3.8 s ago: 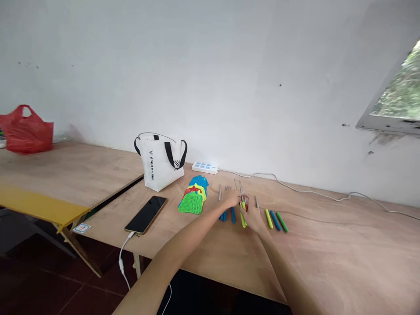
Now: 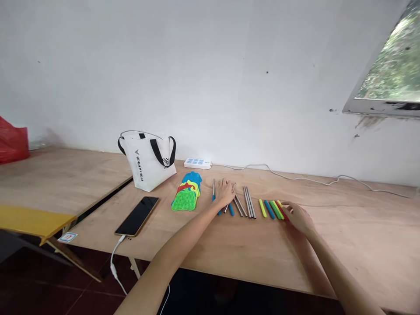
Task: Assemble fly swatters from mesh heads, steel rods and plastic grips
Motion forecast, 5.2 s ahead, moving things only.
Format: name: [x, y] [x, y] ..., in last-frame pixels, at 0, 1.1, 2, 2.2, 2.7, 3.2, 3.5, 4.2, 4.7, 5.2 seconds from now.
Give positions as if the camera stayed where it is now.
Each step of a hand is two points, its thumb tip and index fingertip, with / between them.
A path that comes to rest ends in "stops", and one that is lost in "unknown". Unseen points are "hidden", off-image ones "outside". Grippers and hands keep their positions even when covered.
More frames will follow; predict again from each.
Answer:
yellow, blue and green plastic grips: [269, 209] [259, 208] stops
yellow and red plastic grips: [281, 209] [268, 208] [270, 208] [268, 206] [270, 208] stops
blue plastic grips: [221, 207] [221, 207] [221, 207] [221, 207] [221, 207] [221, 207] [218, 207] [214, 207] [210, 206] [210, 205]
left hand: [234, 192]/[234, 185] [235, 195]/[234, 195] [235, 197]/[235, 195] [236, 197]/[235, 195] [236, 196]/[235, 195] [237, 195]/[233, 192] [221, 191]/[216, 184] [213, 193]/[215, 189] [201, 197]/[190, 185] [198, 198]/[189, 188]
right hand: [284, 207]/[281, 205] [258, 210]/[254, 198] [278, 216]/[269, 196] [273, 217]/[264, 197] [279, 218]/[269, 199] [256, 203]/[250, 198] [240, 203]/[237, 203] [230, 200]/[231, 199] [214, 201]/[223, 195] [216, 204]/[222, 195]

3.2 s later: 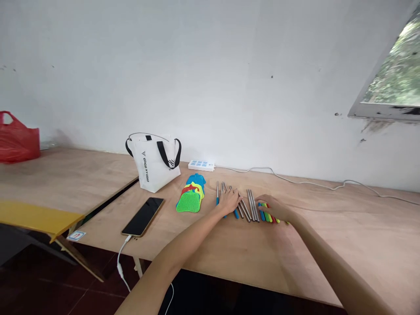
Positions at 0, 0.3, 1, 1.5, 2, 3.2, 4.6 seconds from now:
bunch of steel rods: [224, 191] [225, 191] [226, 191] [224, 191] [223, 191] [224, 192] [233, 198]
blue plastic grips: [226, 207] [225, 208] [224, 209] [221, 208] [222, 206] [227, 207] [231, 229]
left hand: [241, 197]/[237, 194] [225, 193]/[219, 186] [217, 194]/[218, 191] [205, 199]/[194, 186] [202, 199]/[193, 189] [202, 195]/[192, 185] [247, 198]/[249, 201]
right hand: [260, 206]/[254, 201] [244, 206]/[240, 205] [234, 202]/[234, 202] [218, 203]/[226, 197] [220, 206]/[226, 197] [227, 208]/[231, 200] [229, 226]/[226, 217]

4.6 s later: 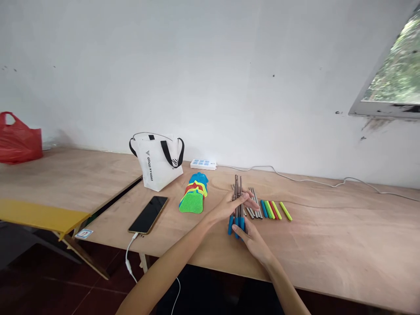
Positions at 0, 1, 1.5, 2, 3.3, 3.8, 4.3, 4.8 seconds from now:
bunch of steel rods: [238, 196] [237, 196] [251, 203] [221, 186] [229, 200] [231, 198] [238, 198] [236, 198]
blue plastic grips: [236, 226] [239, 235] [251, 245] [242, 270] [300, 213] [292, 210] [294, 210] [297, 212]
left hand: [251, 195]/[253, 198] [246, 184]/[242, 197] [262, 195]/[257, 204] [227, 167]/[224, 177] [236, 187]/[227, 183] [250, 198]/[246, 191] [263, 210]/[260, 199] [260, 209]/[255, 201]
right hand: [234, 223]/[230, 214] [236, 222]/[231, 231] [248, 229]/[241, 236] [245, 249]/[236, 264] [302, 204]/[300, 201] [278, 205]/[276, 199] [286, 201]/[284, 196] [280, 197]/[278, 193]

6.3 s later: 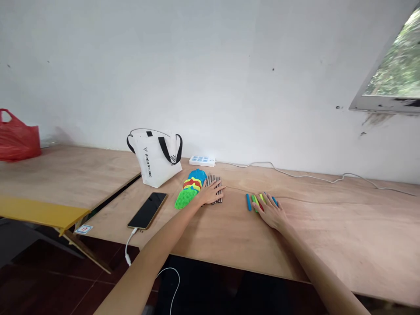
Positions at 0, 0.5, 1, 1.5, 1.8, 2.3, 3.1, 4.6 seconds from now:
yellow, blue and green plastic grips: [252, 202] [242, 199] [237, 198] [235, 196] hidden hidden hidden [228, 193]
yellow and red plastic grips: [261, 202] [250, 200] [249, 203] [245, 201] [239, 197] [243, 197] [238, 193] [236, 193]
blue plastic grips: [272, 203] [263, 203] [259, 201] [253, 199] [247, 196] stops
left hand: [222, 195]/[226, 188] [224, 193]/[226, 185] [256, 215]/[250, 195] [251, 207]/[248, 195] [244, 201]/[242, 191] [248, 204]/[246, 191] [242, 200]/[240, 188] [209, 210]/[208, 215]
right hand: [254, 205]/[255, 196] [237, 201]/[241, 192] [253, 200]/[251, 193] [246, 195]/[244, 192] [242, 193]/[239, 190] [244, 191]/[242, 188] [247, 193]/[244, 189] [251, 203]/[248, 199]

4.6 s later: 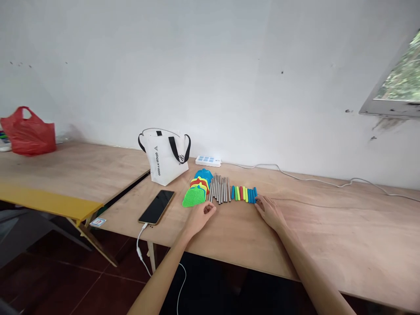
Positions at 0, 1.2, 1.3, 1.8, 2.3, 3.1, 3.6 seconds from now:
right hand: [257, 204]/[254, 199] [214, 202]/[211, 199] [216, 204]/[212, 199] [221, 202]/[218, 197] [225, 204]/[221, 199] [227, 209]/[225, 200] [241, 230]/[235, 223]

